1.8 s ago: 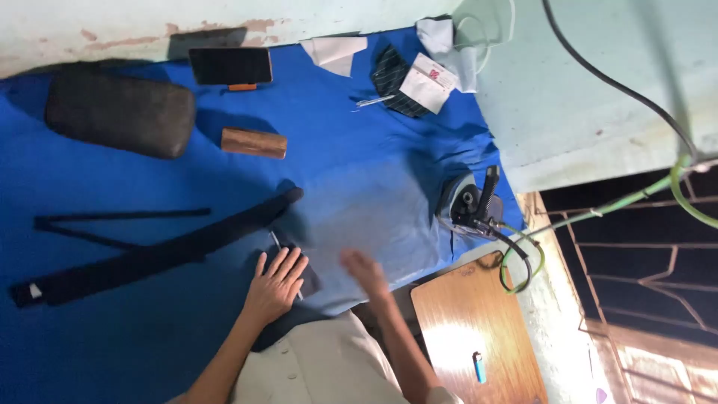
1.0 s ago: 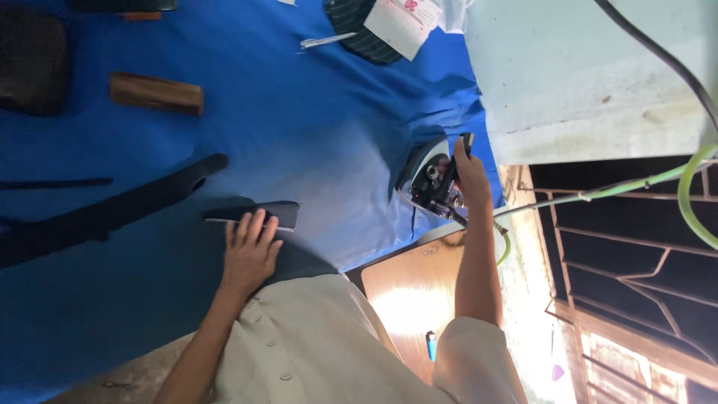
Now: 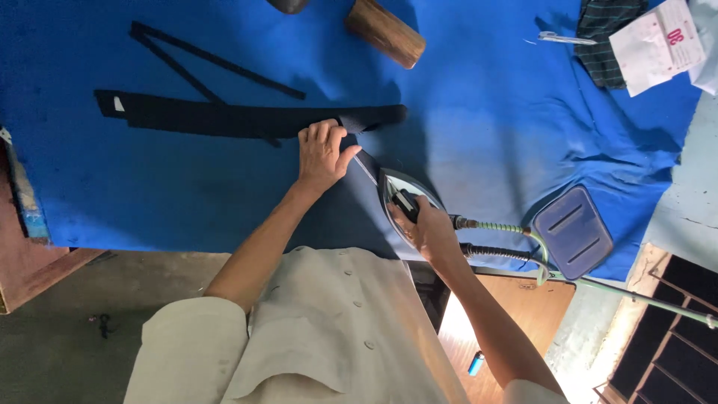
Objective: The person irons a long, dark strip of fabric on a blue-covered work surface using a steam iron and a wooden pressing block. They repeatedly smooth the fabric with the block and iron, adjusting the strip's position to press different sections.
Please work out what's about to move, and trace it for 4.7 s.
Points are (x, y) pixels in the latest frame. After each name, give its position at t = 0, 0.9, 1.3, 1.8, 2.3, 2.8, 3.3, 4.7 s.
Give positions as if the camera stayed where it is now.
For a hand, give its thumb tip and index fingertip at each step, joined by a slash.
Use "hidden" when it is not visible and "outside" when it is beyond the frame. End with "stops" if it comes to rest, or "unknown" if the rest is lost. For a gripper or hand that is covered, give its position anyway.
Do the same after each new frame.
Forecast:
steam iron: (411, 211) (380, 169) (387, 166) (391, 184) (391, 184) (391, 184) (382, 181) (407, 216)
wooden pressing block: (385, 33) (391, 36) (287, 135) (272, 181) (270, 182) (270, 181) (253, 181) (252, 176)
small tapered dark fabric piece: (365, 163) hidden hidden hidden hidden hidden hidden (439, 205)
blue-gray iron rest pad: (572, 231) (572, 231) (572, 231) (567, 230) (594, 214) (620, 221) stops
left hand: (362, 150)/(344, 136) (390, 56)/(403, 11) (297, 154)/(280, 119) (293, 186)/(265, 165) (293, 188)/(263, 169) (293, 183)/(262, 165) (272, 189)/(253, 164) (279, 185)/(253, 162)
right hand: (392, 218)/(412, 207) (346, 166)/(378, 173) (355, 170)/(377, 167) (524, 226)/(555, 206) (570, 204)/(600, 196) (570, 195)/(564, 186) (368, 183)/(390, 178) (390, 234)/(410, 219)

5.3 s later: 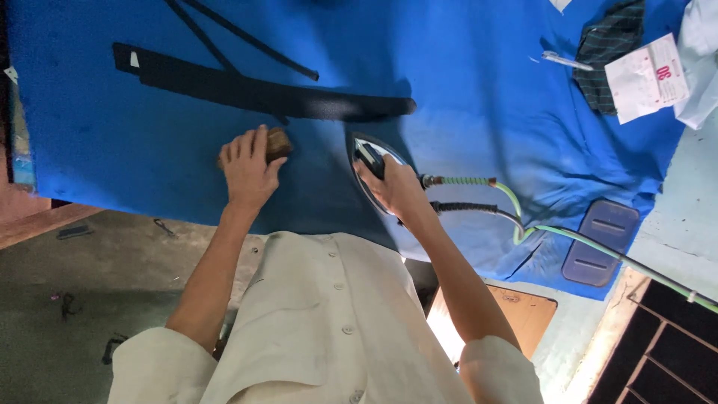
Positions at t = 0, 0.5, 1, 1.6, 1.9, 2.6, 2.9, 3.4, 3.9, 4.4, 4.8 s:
steam iron: (384, 175) (421, 214) (481, 230) (502, 203) (505, 201) (452, 212) (423, 220) (383, 175) (374, 161) (376, 172) (375, 177)
wooden pressing block: (259, 149) (364, 144) (395, 183) (196, 154) (196, 154) (196, 154) (196, 154) (196, 154) (188, 140) (190, 145) (189, 148)
small tapered dark fabric piece: (442, 162) (442, 162) (442, 162) (442, 162) (428, 179) (393, 181) (383, 172) hidden hidden hidden hidden
left hand: (285, 156)/(266, 127) (385, 168)/(396, 140) (404, 202)/(430, 183) (335, 159)/(337, 135) (400, 177)/(410, 165) (372, 167)/(365, 147) (378, 156)/(359, 119) (288, 131)/(281, 107) (210, 135)/(178, 114) (212, 141)/(181, 121) (214, 144)/(178, 121)
right hand: (366, 188)/(373, 179) (397, 230)/(413, 222) (470, 216)/(477, 230) (523, 176)/(512, 198) (522, 169)/(508, 196) (439, 225)/(460, 221) (405, 228)/(423, 224) (365, 178)/(389, 184) (349, 159)/(376, 167) (350, 165)/(376, 173) (347, 171)/(376, 176)

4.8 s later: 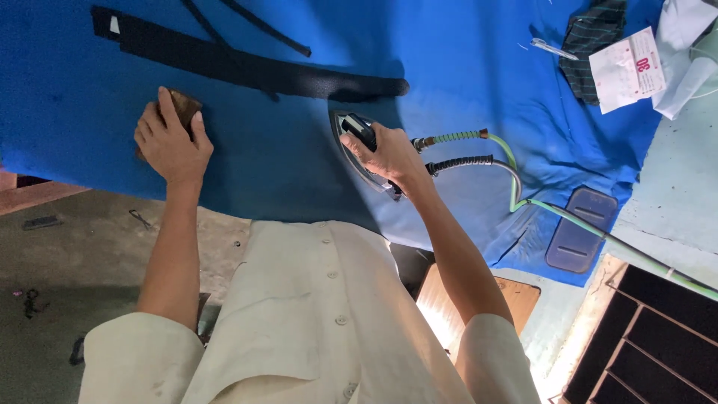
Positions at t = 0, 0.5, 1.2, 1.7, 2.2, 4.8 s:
steam iron: (368, 151) (368, 148) (368, 156) (371, 169) (412, 203) (567, 233)
wooden pressing block: (173, 119) (173, 117) (181, 120) (236, 115) (353, 136) (179, 130)
long thin dark fabric strip: (247, 15) (247, 15) (247, 15) (247, 15) (247, 15) (280, 52)
left hand: (200, 114)/(162, 87) (198, 112)/(160, 85) (204, 113)/(168, 88) (255, 123)/(227, 92) (379, 158)/(390, 134) (316, 106)/(315, 101)
right hand: (340, 144)/(369, 153) (339, 143)/(369, 152) (343, 154)/(369, 162) (343, 170)/(370, 172) (391, 222)/(411, 212) (410, 230)/(423, 217)

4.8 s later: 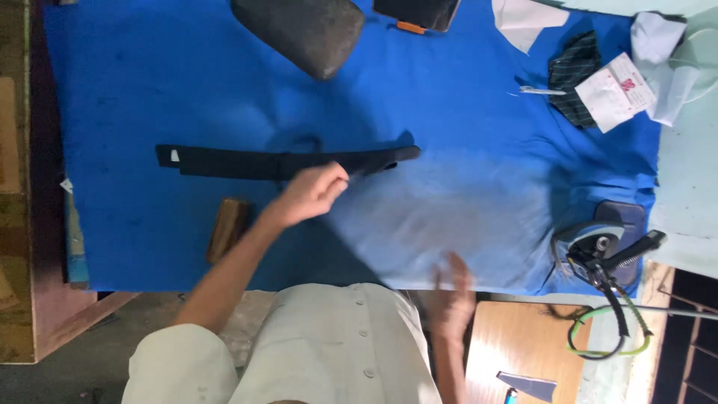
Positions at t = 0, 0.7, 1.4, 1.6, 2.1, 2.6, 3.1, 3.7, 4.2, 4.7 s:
steam iron: (597, 251) (597, 251) (597, 251) (597, 251) (605, 249) (536, 269) (460, 253) (422, 236) (382, 219) (383, 216)
wooden pressing block: (229, 231) (229, 231) (229, 231) (229, 231) (229, 231) (229, 231) (229, 231) (229, 231) (229, 231) (231, 211)
long thin dark fabric strip: (309, 151) (326, 202) (342, 197) (342, 197) (345, 199) (347, 198) (345, 198) (303, 194) (310, 192) (310, 192)
left hand: (344, 185)/(342, 182) (331, 200)/(326, 207) (428, 247)/(435, 231) (430, 250)/(438, 231) (427, 249)/(436, 232) (432, 249)/(439, 232) (403, 238)/(411, 220) (346, 214)/(350, 197) (300, 207)/(300, 187) (252, 204)/(219, 190)
right hand: (447, 274)/(456, 259) (418, 234)/(417, 239) (431, 234)/(453, 241) (459, 244)/(479, 245) (645, 226)/(637, 242) (557, 246)/(551, 264) (453, 260)/(462, 260) (423, 249)/(400, 255) (366, 244)/(388, 228) (359, 235)/(381, 224)

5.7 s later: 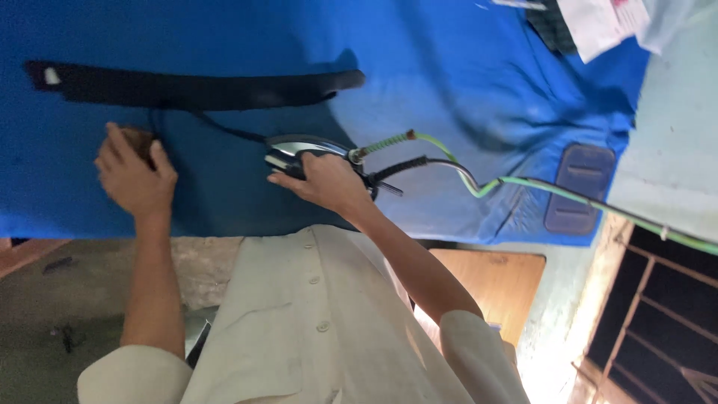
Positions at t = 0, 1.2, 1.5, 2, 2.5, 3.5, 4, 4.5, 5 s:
steam iron: (314, 164) (311, 166) (309, 165) (327, 175) (411, 205) (404, 203) (434, 208) (554, 228) (571, 211)
wooden pressing block: (132, 151) (137, 156) (137, 157) (176, 143) (289, 148) (314, 165) (349, 176) (370, 186) (360, 132)
left hand: (156, 141)/(111, 125) (151, 147)/(108, 130) (151, 146)/(108, 130) (203, 151)/(164, 122) (323, 166)/(327, 144) (339, 181)/(358, 163) (370, 196)/(390, 178) (387, 201)/(408, 188) (383, 155)/(401, 139)
right hand: (274, 181)/(315, 181) (270, 185)/(303, 175) (269, 185)/(303, 178) (289, 197)/(328, 196) (397, 227)/(395, 212) (386, 210)/(407, 207) (429, 204)/(442, 210) (583, 198)/(567, 219) (616, 188)/(599, 201)

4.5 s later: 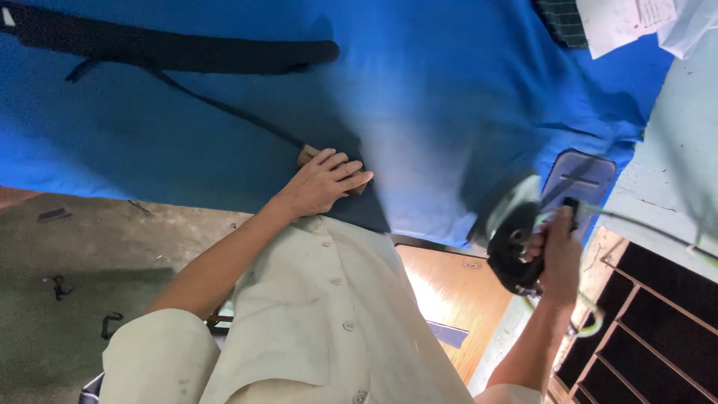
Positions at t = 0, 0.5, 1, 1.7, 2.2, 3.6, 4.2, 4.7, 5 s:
steam iron: (525, 238) (550, 222) (544, 223) (544, 223) (544, 223) (377, 213) (327, 176) (283, 158) (271, 151)
wooden pressing block: (333, 169) (324, 109) stops
long thin dark fabric strip: (230, 110) (230, 110) (253, 137) (215, 118) (197, 114) (197, 110) (211, 117) stops
left hand: (348, 188)/(370, 176) (346, 137)/(365, 121) (357, 197)/(349, 196) (42, 58)/(40, 73) (293, 169)/(300, 154) (324, 185)/(331, 165) (220, 151)/(222, 130) (181, 135)/(183, 119) (194, 121)/(176, 114)
right hand: (561, 209)/(540, 230) (602, 203)/(581, 215) (427, 183)/(398, 174) (324, 175)/(335, 177) (340, 170)/(362, 191) (368, 204)/(386, 219) (305, 177)/(327, 190) (248, 160)/(281, 173) (228, 162)/(267, 169)

